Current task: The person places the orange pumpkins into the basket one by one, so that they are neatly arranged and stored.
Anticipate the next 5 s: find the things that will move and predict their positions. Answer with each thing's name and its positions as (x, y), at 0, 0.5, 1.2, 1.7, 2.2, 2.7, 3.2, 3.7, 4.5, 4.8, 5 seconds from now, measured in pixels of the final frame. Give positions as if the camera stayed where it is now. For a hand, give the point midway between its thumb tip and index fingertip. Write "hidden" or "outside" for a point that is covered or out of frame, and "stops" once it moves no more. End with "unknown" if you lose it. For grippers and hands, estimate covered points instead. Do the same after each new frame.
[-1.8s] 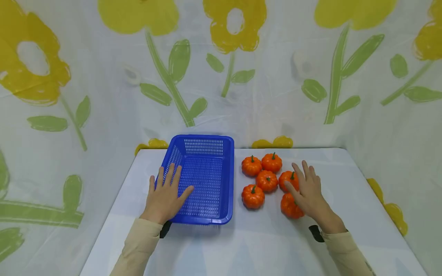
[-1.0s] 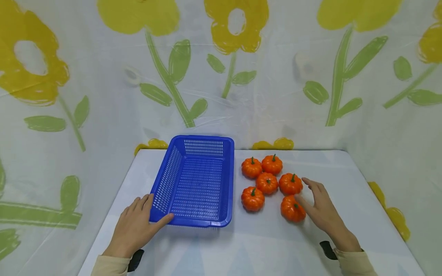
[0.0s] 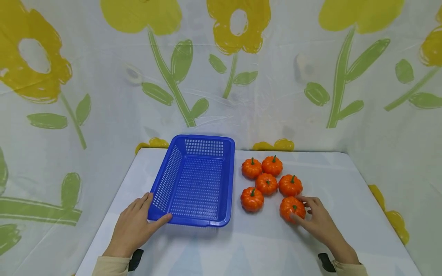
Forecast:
small orange pumpkin: (292, 209) (292, 210) (289, 204) (274, 189) (249, 178) (227, 165) (206, 156) (192, 151) (176, 188) (175, 194) (175, 199)
right hand: (291, 207) (290, 209) (290, 205) (275, 191) (251, 180) (227, 165) (205, 157) (190, 151) (172, 189) (171, 196) (172, 200)

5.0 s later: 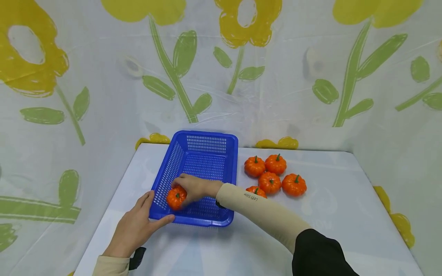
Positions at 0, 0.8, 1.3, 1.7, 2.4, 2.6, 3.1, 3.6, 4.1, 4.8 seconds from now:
right hand: (173, 198) (172, 199) (171, 195) (169, 200) (189, 194) (205, 188) (244, 180) (256, 191) (255, 198) (252, 200)

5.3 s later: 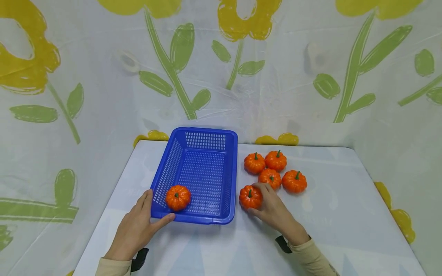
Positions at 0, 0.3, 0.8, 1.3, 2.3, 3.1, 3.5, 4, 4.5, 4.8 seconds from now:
small orange pumpkin: (251, 198) (250, 198) (251, 192) (253, 181) (233, 174) (213, 183) (207, 186) (203, 191) (203, 199) (204, 200)
right hand: (250, 199) (249, 199) (250, 192) (254, 182) (231, 176) (210, 184) (204, 187) (199, 193) (199, 199) (200, 200)

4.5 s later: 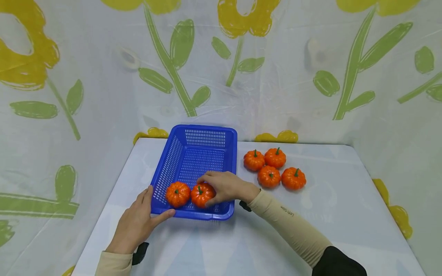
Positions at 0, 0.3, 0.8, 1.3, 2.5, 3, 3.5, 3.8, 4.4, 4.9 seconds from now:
right hand: (199, 196) (200, 197) (201, 198) (197, 196) (239, 169) (279, 154) (304, 159) (301, 165) (291, 174) (290, 176)

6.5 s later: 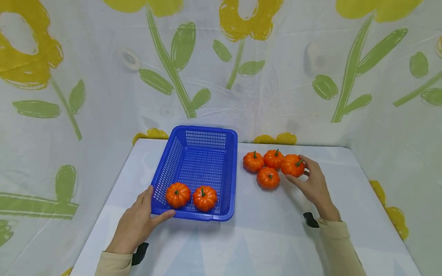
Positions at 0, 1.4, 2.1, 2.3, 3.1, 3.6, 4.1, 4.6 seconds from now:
small orange pumpkin: (292, 166) (210, 164) (185, 158) (181, 160) (183, 171) stops
right hand: (292, 166) (209, 164) (181, 158) (177, 160) (179, 170) stops

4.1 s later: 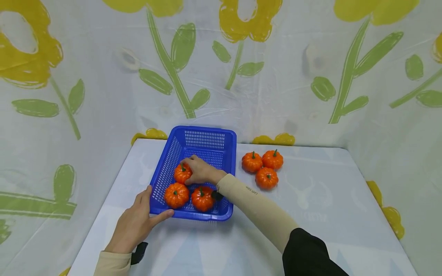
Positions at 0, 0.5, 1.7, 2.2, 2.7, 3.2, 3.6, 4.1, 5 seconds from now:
right hand: (180, 174) (178, 171) (197, 163) (221, 162) (254, 167) (267, 175) (266, 177) stops

